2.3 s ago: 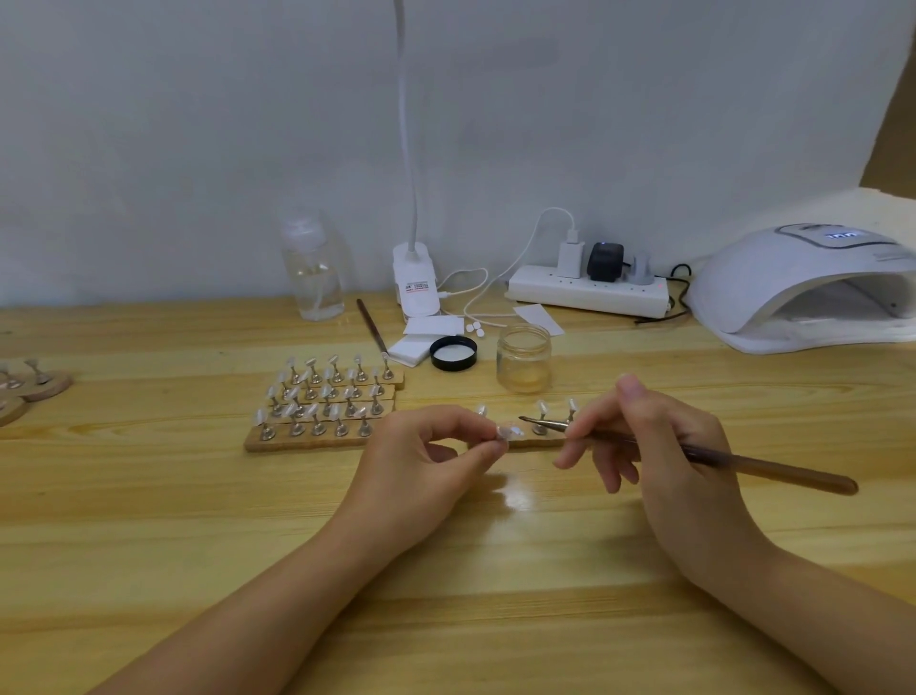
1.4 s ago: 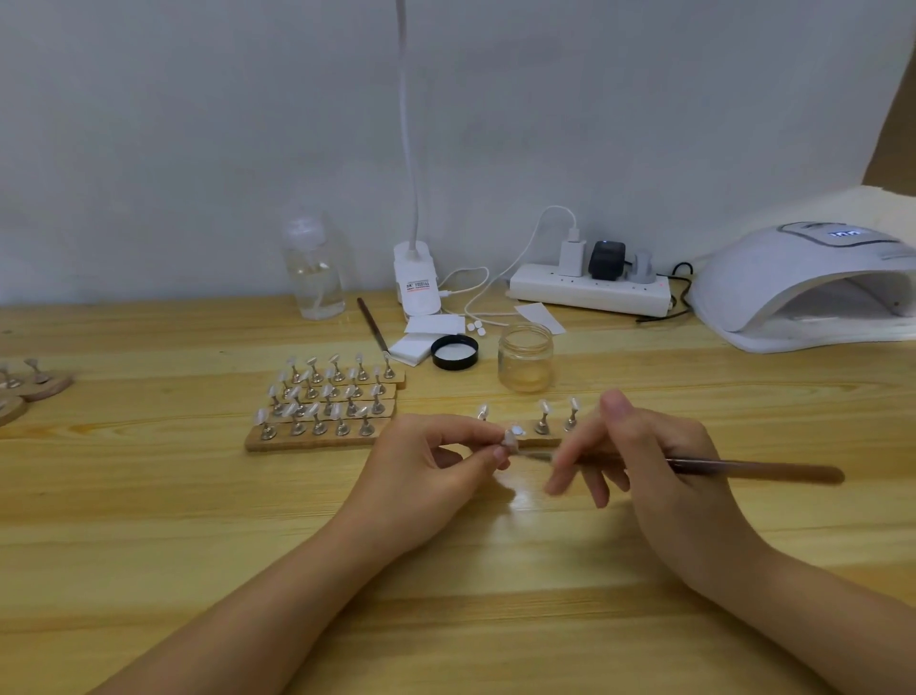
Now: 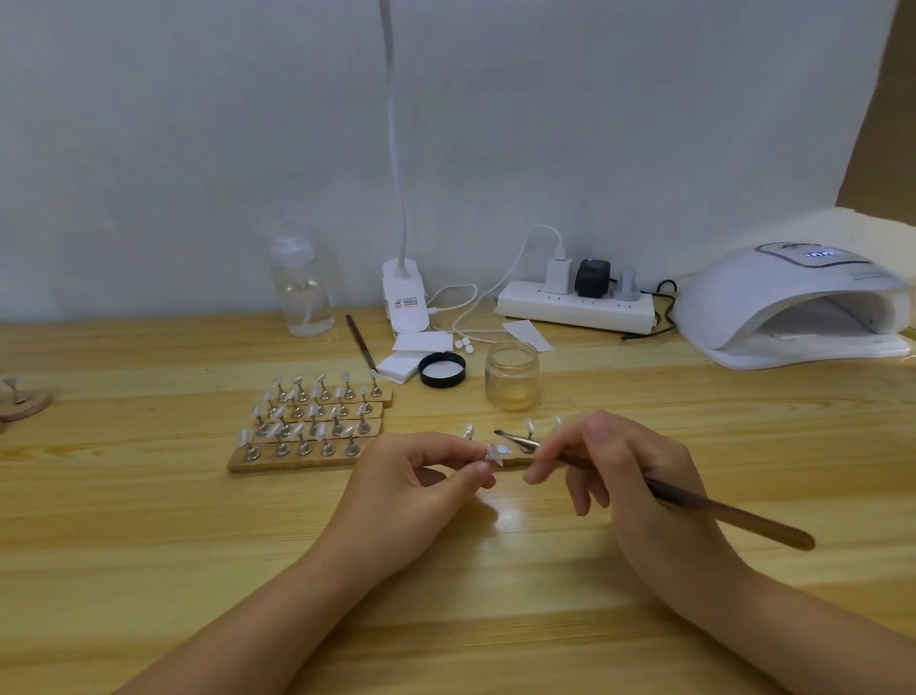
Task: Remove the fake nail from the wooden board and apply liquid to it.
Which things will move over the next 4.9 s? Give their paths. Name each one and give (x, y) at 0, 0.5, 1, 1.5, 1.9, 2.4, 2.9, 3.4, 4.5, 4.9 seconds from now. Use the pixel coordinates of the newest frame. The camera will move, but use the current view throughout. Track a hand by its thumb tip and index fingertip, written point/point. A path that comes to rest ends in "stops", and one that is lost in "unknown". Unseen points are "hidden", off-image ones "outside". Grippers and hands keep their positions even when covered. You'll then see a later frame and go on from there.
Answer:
brown-handled nail brush: (655, 487) (672, 488) (663, 483) (657, 483) (669, 487) (672, 481) (664, 490) (676, 482) (621, 473) (588, 487)
fake nail on metal stand: (491, 456) (491, 455) (492, 456) (490, 451) (496, 458) (496, 464) (495, 464) (499, 455) (533, 424) (510, 450)
left hand: (492, 465)/(507, 459) (492, 466)/(507, 460) (492, 464)/(510, 463) (492, 460)/(510, 464) (495, 466)/(507, 462) (510, 476)/(507, 472) (502, 474)/(500, 475) (509, 469)/(521, 460) (497, 469)/(473, 369) (485, 468)/(497, 388)
right hand: (585, 417)/(532, 475) (594, 418)/(540, 474) (594, 417)/(539, 484) (600, 411)/(534, 461) (598, 416)/(533, 486) (613, 407)/(541, 468) (595, 425)/(527, 485) (623, 394)/(550, 425) (524, 432)/(545, 406) (502, 463)/(510, 437)

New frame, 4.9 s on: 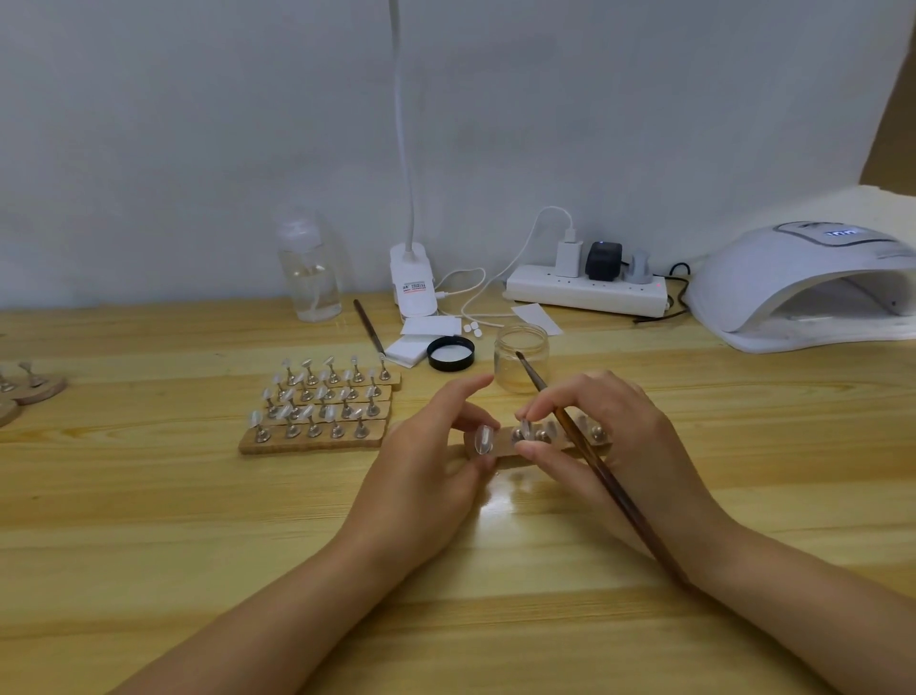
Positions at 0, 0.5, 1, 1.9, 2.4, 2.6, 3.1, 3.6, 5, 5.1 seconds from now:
brown-handled nail brush: (600, 469) (584, 476) (603, 461) (592, 474) (593, 474) (594, 465) (638, 264) (548, 296) (675, 458) (683, 456)
wooden nail board with metal stands: (538, 438) (538, 440) (531, 438) (534, 437) (535, 440) (534, 437) (527, 433) (524, 430) stops
fake nail on metal stand: (521, 431) (517, 439) (505, 434) (506, 435) (507, 436) (506, 433) (498, 429) stops
left hand: (495, 451)/(508, 369) (491, 450)/(505, 370) (480, 448)/(493, 375) (481, 445)/(474, 351) (480, 448)/(476, 366) (480, 446)/(476, 365) (473, 440)/(477, 370) (473, 441)/(481, 374) stops
right hand: (513, 444)/(521, 419) (507, 460)/(512, 424) (531, 448)/(538, 406) (534, 444)/(528, 418) (533, 445)/(532, 421) (522, 443)/(533, 413) (575, 246)/(565, 282) (499, 293)/(529, 322) (584, 389)/(571, 436) (593, 380)/(573, 435)

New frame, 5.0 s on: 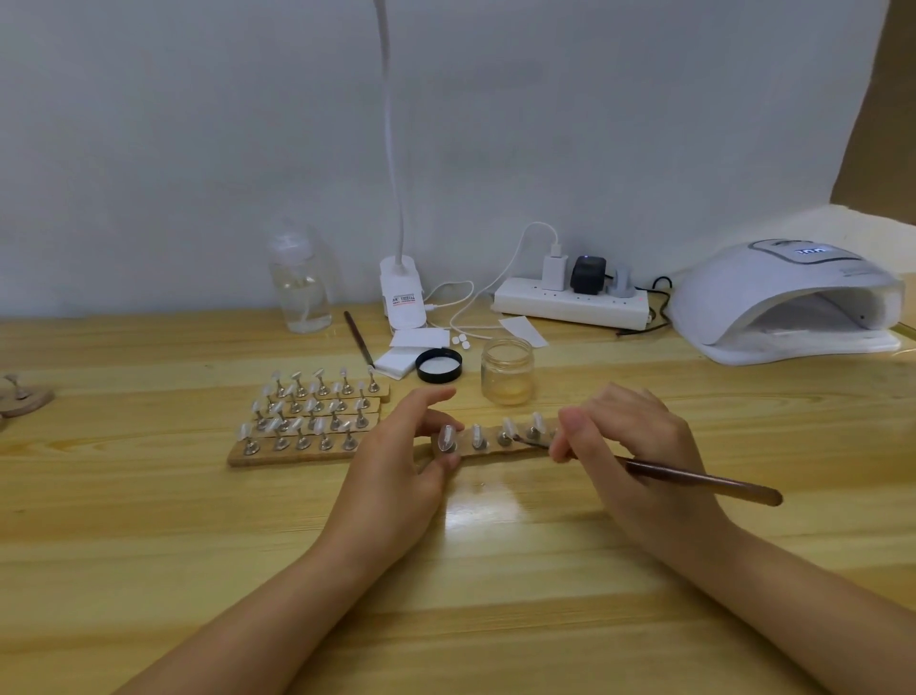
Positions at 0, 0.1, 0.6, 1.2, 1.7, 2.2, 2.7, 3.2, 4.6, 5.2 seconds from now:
brown-handled nail brush: (648, 469) (655, 467) (651, 452) (648, 457) (647, 457) (666, 461) (692, 467) (653, 489) (644, 509) (652, 488)
fake nail on metal stand: (478, 437) (478, 437) (479, 438) (478, 437) (481, 434) (493, 424) stops
fake nail on metal stand: (535, 427) (535, 427) (534, 428) (536, 427) (536, 425) (540, 416) (556, 420) stops
left hand: (453, 451)/(467, 391) (455, 447)/(467, 390) (454, 451)/(468, 395) (454, 452)/(467, 400) (455, 449)/(465, 392) (474, 448)/(468, 376) (476, 450)/(469, 376) (480, 453)/(469, 380) (477, 454)/(471, 383) (473, 451)/(469, 383)
right hand: (562, 403)/(551, 448) (570, 395)/(553, 447) (573, 397)/(551, 450) (571, 399)/(547, 444) (579, 394)/(551, 437) (594, 387)/(565, 429) (623, 388)/(582, 448) (586, 400)/(573, 438) (577, 415)/(563, 445) (591, 404)/(570, 444)

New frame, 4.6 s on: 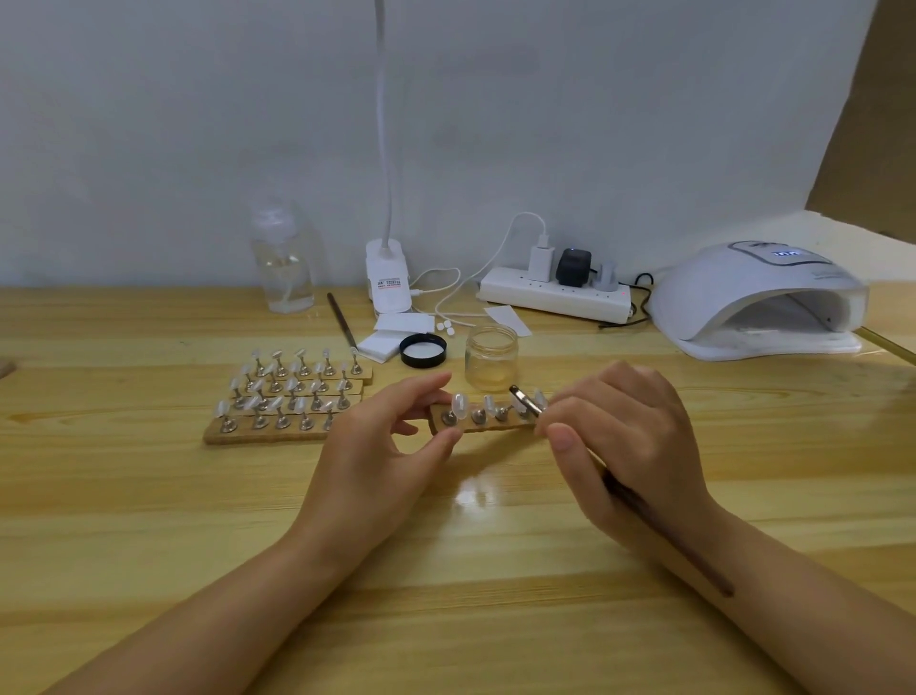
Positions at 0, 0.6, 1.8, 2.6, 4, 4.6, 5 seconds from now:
brown-handled nail brush: (621, 492) (630, 472) (628, 443) (676, 430) (577, 466) (653, 384) (549, 276)
wooden nail board with metal stands: (498, 416) (495, 416) (487, 421) (487, 429) stops
fake nail on metal stand: (482, 410) (478, 411) (466, 421) stops
fake nail on metal stand: (530, 406) (532, 406) (523, 411) (519, 414) (499, 423) (468, 406) (455, 394)
left hand: (460, 436)/(457, 366) (456, 433)/(455, 366) (446, 439)/(458, 392) (440, 438)/(455, 387) (503, 449)/(500, 385) (469, 418)/(481, 399) (457, 407)/(470, 382)
right hand: (561, 399)/(545, 429) (575, 388)/(552, 428) (572, 381)/(536, 419) (642, 364)/(569, 419) (502, 431)/(506, 409) (596, 327)/(543, 327) (495, 267)/(520, 295)

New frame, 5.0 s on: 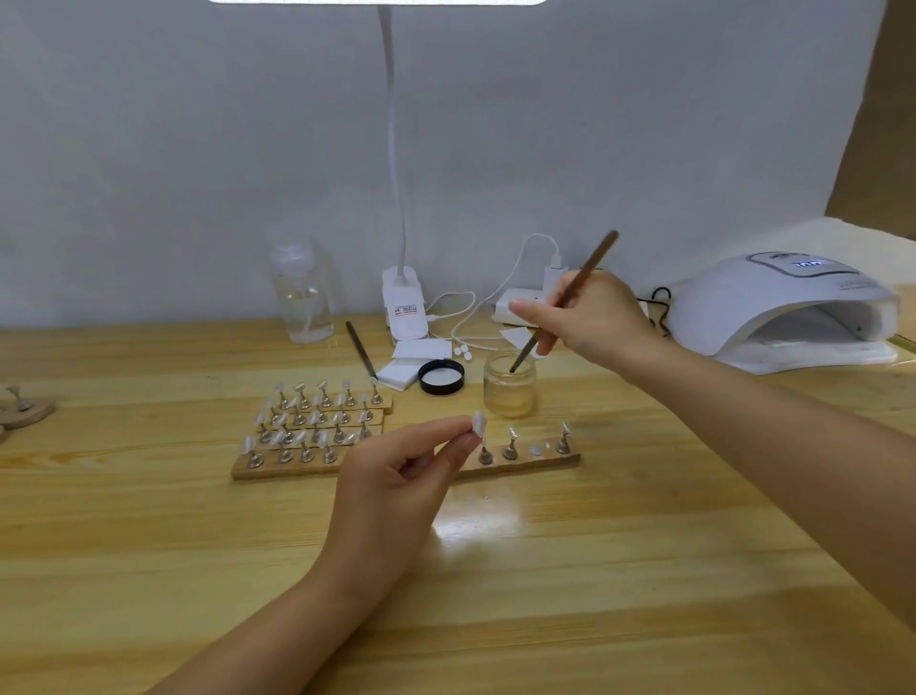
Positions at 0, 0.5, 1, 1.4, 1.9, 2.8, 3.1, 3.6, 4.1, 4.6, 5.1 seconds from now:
brown-handled nail brush: (564, 301) (560, 298) (630, 286) (663, 430) (658, 475) (644, 453) (648, 451) (648, 450) (647, 453) (642, 460) (676, 459)
fake nail on metal stand: (475, 427) (471, 422) (469, 420) (484, 431) (484, 438) (486, 440) (488, 445) (487, 443) (489, 445) (487, 445) (483, 450)
left hand: (478, 440)/(490, 414) (475, 438)/(485, 410) (474, 436)/(484, 412) (482, 441)/(494, 415) (483, 446)/(493, 417) (484, 452)/(495, 424) (482, 451)/(495, 424) (485, 450)/(495, 424) (490, 452)/(498, 425) (485, 453)/(503, 433) (484, 450)/(489, 446)
right hand: (509, 294)/(536, 322) (513, 286)/(540, 317) (579, 257)/(597, 291) (578, 347)/(532, 390) (578, 395)/(531, 452) (540, 387)/(526, 444) (541, 379)/(526, 447) (551, 376)/(528, 445) (546, 374)/(526, 448) (560, 392)/(522, 450) (601, 389)/(552, 448)

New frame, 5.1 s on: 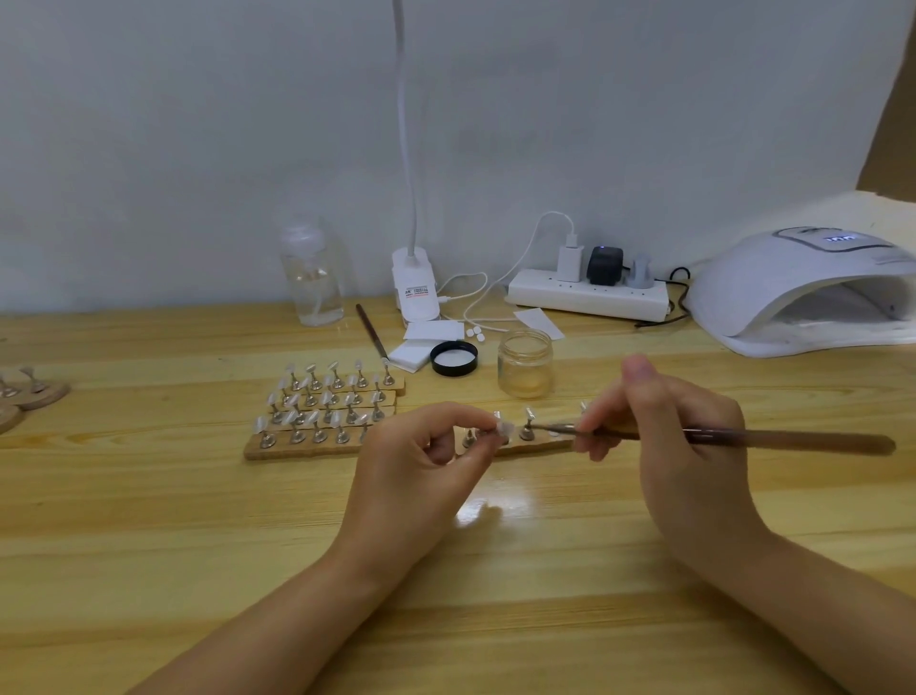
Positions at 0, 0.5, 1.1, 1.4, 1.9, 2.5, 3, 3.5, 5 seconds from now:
brown-handled nail brush: (711, 436) (689, 462) (671, 458) (658, 481) (671, 503) (673, 479) (656, 477) (675, 475) (662, 468)
left hand: (502, 429)/(508, 425) (501, 434)/(488, 443) (497, 433)/(487, 449) stops
right hand: (629, 363)/(576, 426) (589, 385)/(552, 445) (587, 382)/(543, 397) (538, 419)/(528, 441) (540, 429)/(516, 462) (562, 410)/(529, 454) (561, 403)/(521, 440) (572, 400)/(533, 451) (572, 393)/(527, 441)

